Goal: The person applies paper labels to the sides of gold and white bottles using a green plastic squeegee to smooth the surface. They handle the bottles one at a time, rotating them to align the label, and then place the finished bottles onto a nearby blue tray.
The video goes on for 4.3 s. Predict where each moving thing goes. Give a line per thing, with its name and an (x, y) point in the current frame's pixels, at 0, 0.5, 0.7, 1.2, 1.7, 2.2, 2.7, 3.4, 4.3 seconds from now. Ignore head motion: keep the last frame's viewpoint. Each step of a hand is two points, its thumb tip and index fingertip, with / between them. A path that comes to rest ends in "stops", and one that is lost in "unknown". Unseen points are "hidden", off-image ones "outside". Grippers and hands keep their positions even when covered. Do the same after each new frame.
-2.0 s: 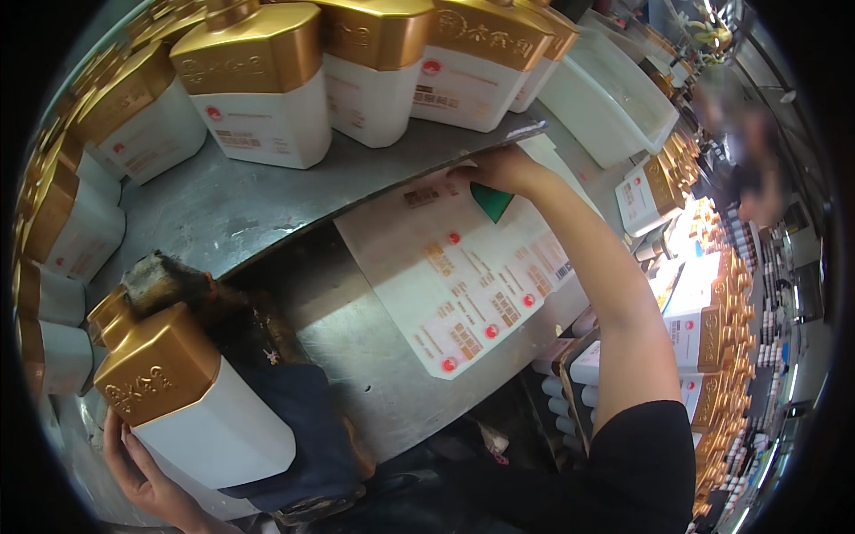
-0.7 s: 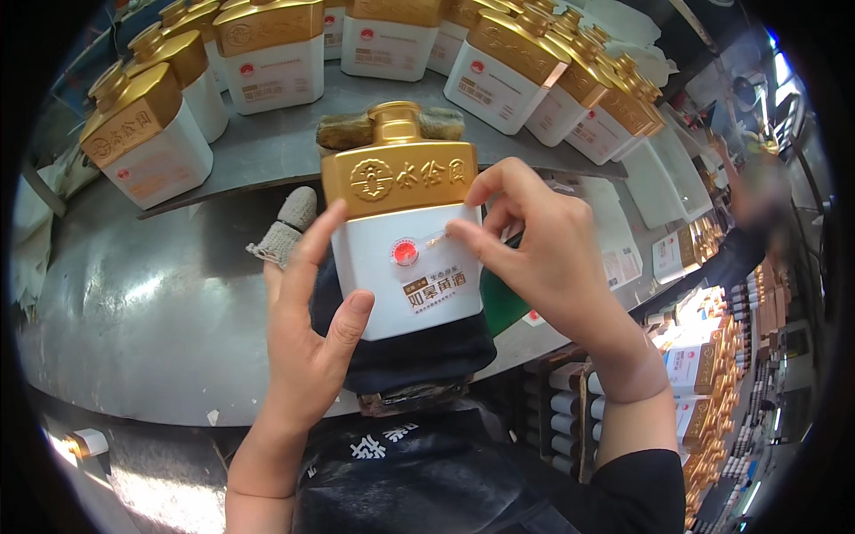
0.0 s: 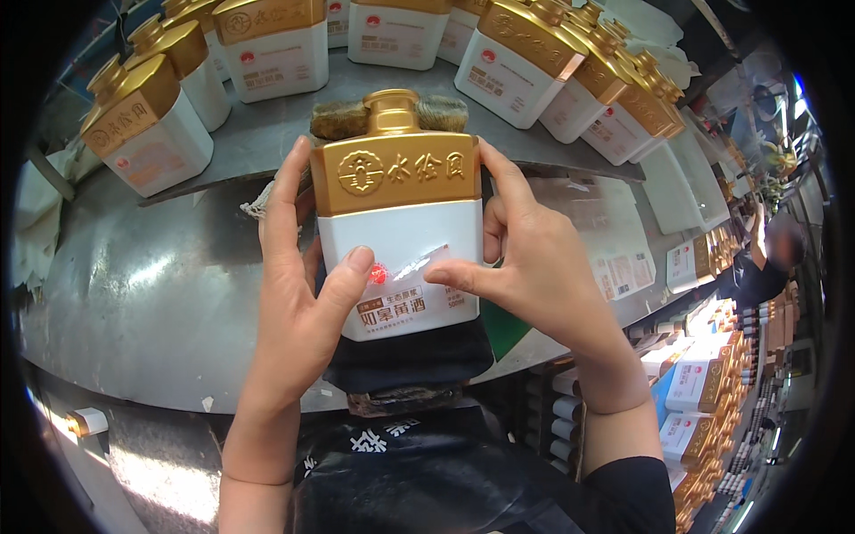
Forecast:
green plastic squeegee: (504, 327) (509, 328) (497, 312) (506, 327) (505, 333) (501, 332) (505, 331) (521, 305) (479, 346)
front label with red logo: (407, 290) (408, 284) (405, 261) (401, 263) (406, 266) (405, 271) (406, 272) (400, 267) (395, 262)
left hand: (370, 260)/(304, 147) (378, 241)/(309, 152) (367, 221)/(300, 145) (383, 274)/(304, 162) (389, 298)/(308, 162) (389, 286)/(306, 163) (387, 283)/(307, 163) (342, 294)/(339, 229) (365, 299)/(382, 244)
right hand: (444, 261)/(485, 149) (442, 265)/(480, 157) (433, 234)/(477, 150) (441, 271)/(466, 161) (440, 285)/(470, 160) (437, 278)/(470, 154) (439, 276)/(466, 161) (534, 284)/(524, 272) (480, 332)/(495, 333)

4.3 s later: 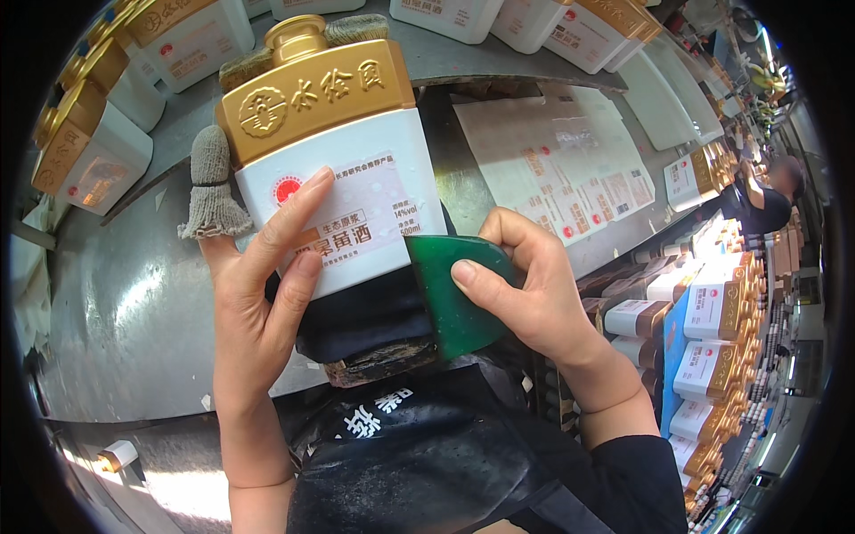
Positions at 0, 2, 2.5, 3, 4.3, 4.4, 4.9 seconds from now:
green plastic squeegee: (458, 290) (471, 230) (465, 284) (458, 285) stops
left hand: (316, 257)/(321, 192) (281, 170)/(223, 115) (316, 251)/(306, 182) (315, 247)/(310, 180) (328, 240)/(365, 189) (326, 237)/(359, 182) (323, 236)/(345, 179)
right hand: (455, 273)/(476, 272) (387, 178)/(439, 190) (468, 259)/(481, 232) (460, 260)/(479, 238) unknown

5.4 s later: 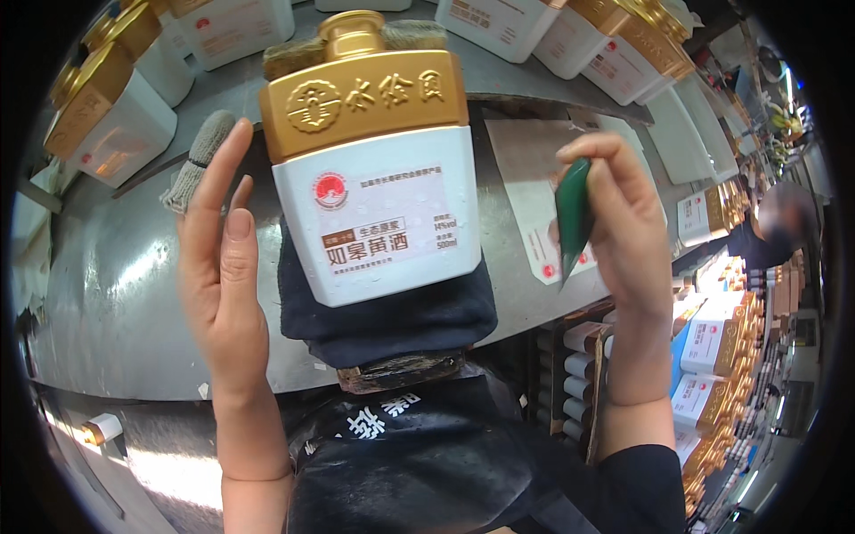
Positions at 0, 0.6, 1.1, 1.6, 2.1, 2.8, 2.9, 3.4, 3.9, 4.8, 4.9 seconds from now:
gold and white bottle: (374, 167) (376, 168) (377, 170) (377, 168) (377, 168) (377, 168) (377, 168) (330, 200) (319, 205) (378, 174) (378, 174)
green plastic squeegee: (573, 214) (515, 276) (530, 271) (346, 74) (444, 320) (363, 212) (459, 230) (602, 263) (601, 221) (597, 219) (637, 246)
small clear neck label: hidden hidden hidden hidden hidden hidden hidden hidden (562, 145) (568, 185) (558, 197)
left hand: (275, 221)/(251, 136) (369, 250)/(265, 129) (348, 242)/(266, 133) (237, 256)/(222, 192) (243, 249)/(240, 196) (220, 254)/(222, 206) (224, 244)/(224, 199) (191, 234)/(189, 199) (184, 235)/(178, 204) (204, 201)/(209, 165) (263, 173)/(281, 132)
right hand: (576, 179)/(556, 168) (445, 213)/(497, 221) (471, 187)/(503, 212) (368, 132)/(324, 110) (503, 251)/(486, 242) (387, 338)/(381, 311) (451, 360)/(435, 337) (594, 214)/(579, 188) (594, 179)/(567, 155) (563, 166)/(561, 169) (572, 187)/(568, 189)

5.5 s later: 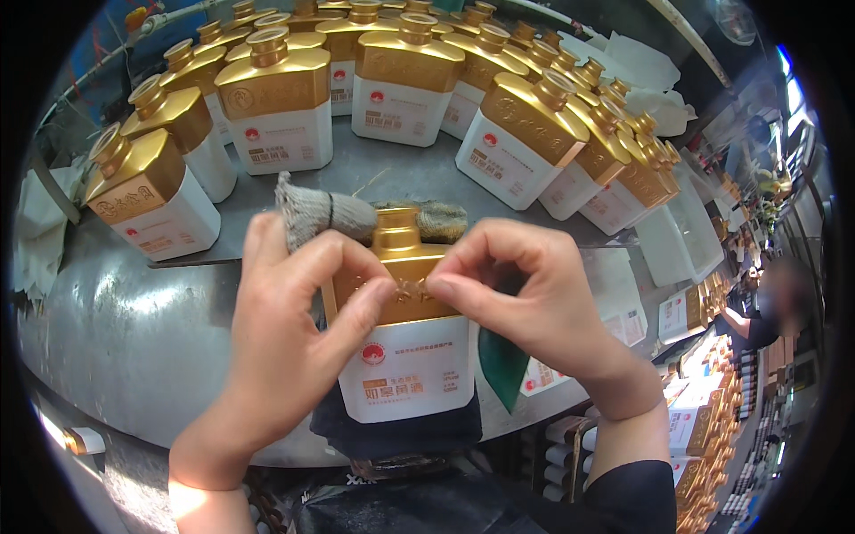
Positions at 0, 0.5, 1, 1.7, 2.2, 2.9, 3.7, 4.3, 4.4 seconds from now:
gold and white bottle: (403, 331) (399, 329) (399, 326) (400, 321) (418, 321) (393, 323) (261, 181) (271, 163) (268, 157)
green plastic squeegee: (502, 363) (494, 316) (499, 310) (513, 274) (561, 349) (569, 358) (577, 377) (596, 360) (590, 361)
front label with red logo: (410, 372) (410, 372) (410, 372) (410, 372) (410, 372) (389, 372) (276, 275) (276, 194) (274, 195)
small clear neck label: (412, 287) (397, 246) (400, 244) (394, 242) (404, 235) (381, 236) hidden hidden hidden
left hand: (375, 291)/(356, 286) (368, 248)/(338, 239) (368, 245)/(343, 229) (379, 240)/(371, 199) (383, 279)/(383, 243) (323, 238)/(337, 233) (143, 33)/(144, 91) (250, 148)/(222, 89) (218, 208)/(185, 149)
right hand: (441, 287)/(445, 283) (426, 241)/(439, 241) (437, 236)/(440, 223) (423, 232)/(420, 204) (518, 284)/(514, 260) (540, 299)/(534, 281) (555, 315)/(545, 314) (570, 296)/(563, 301) (561, 295)/(555, 301)

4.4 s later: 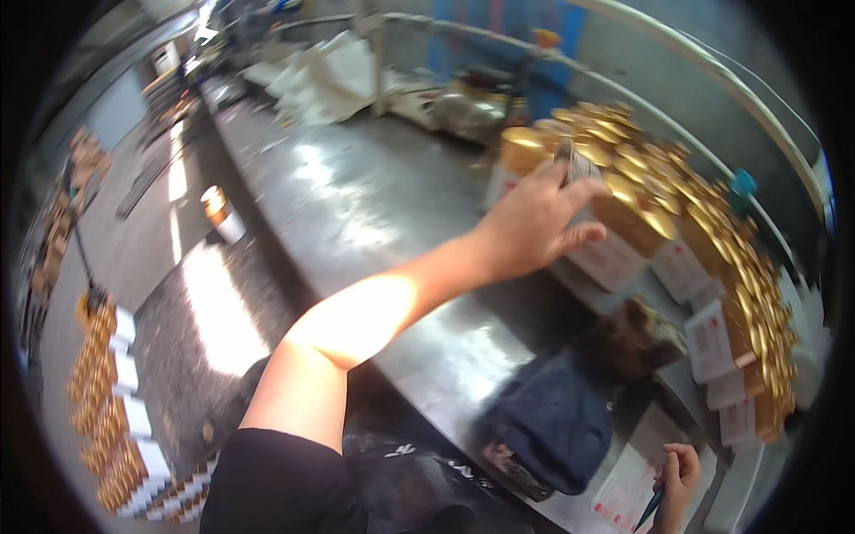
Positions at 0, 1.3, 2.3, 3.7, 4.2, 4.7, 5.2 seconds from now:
gold and white bottle: (223, 216) (212, 241) (599, 385) (624, 383) (609, 375) (620, 378) (610, 377)
green plastic squeegee: (649, 509) hidden (581, 482) outside (650, 526) (626, 477) (619, 467)
back label with barcode: hidden hidden hidden (686, 532) (644, 448) (598, 408) (602, 399)
left hand: (598, 236)/(601, 189) (218, 241)/(208, 226) (589, 348)/(583, 325) (535, 397)/(558, 391) (539, 426)/(582, 330) (585, 397)/(602, 314) (611, 357)/(610, 296)
right hand: (671, 449)/(665, 451) (682, 441)/(677, 440) (605, 412)/(612, 393) outside (666, 464)/(661, 458) (638, 409)/(664, 391) (634, 392)/(661, 370)

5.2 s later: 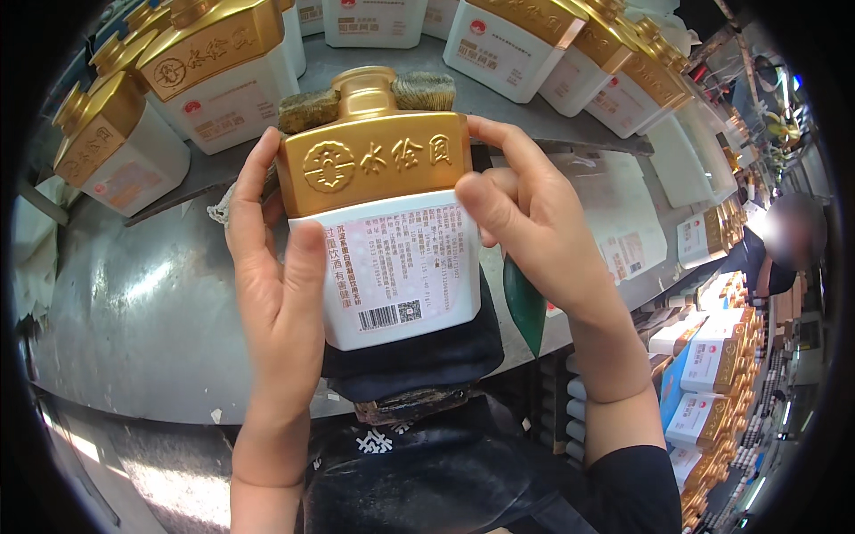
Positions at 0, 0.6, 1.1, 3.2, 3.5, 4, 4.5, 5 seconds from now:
green plastic squeegee: (524, 302) (513, 330) (516, 309) (507, 289) (549, 250) (551, 208) (336, 353) (502, 143)
left hand: (335, 220)/(274, 142) (386, 276)/(280, 144) (352, 230)/(276, 139) (349, 227)/(280, 151) (335, 248)/(273, 163) (385, 308)/(282, 179) (241, 292)/(250, 235) (242, 274)/(261, 228)
right hand: (439, 208)/(464, 133) (433, 267)/(468, 132) (436, 225)/(454, 137) (434, 232)/(493, 245) (502, 162)/(513, 209) (553, 165)/(527, 150) (369, 344)/(357, 339) (513, 228)/(504, 214)

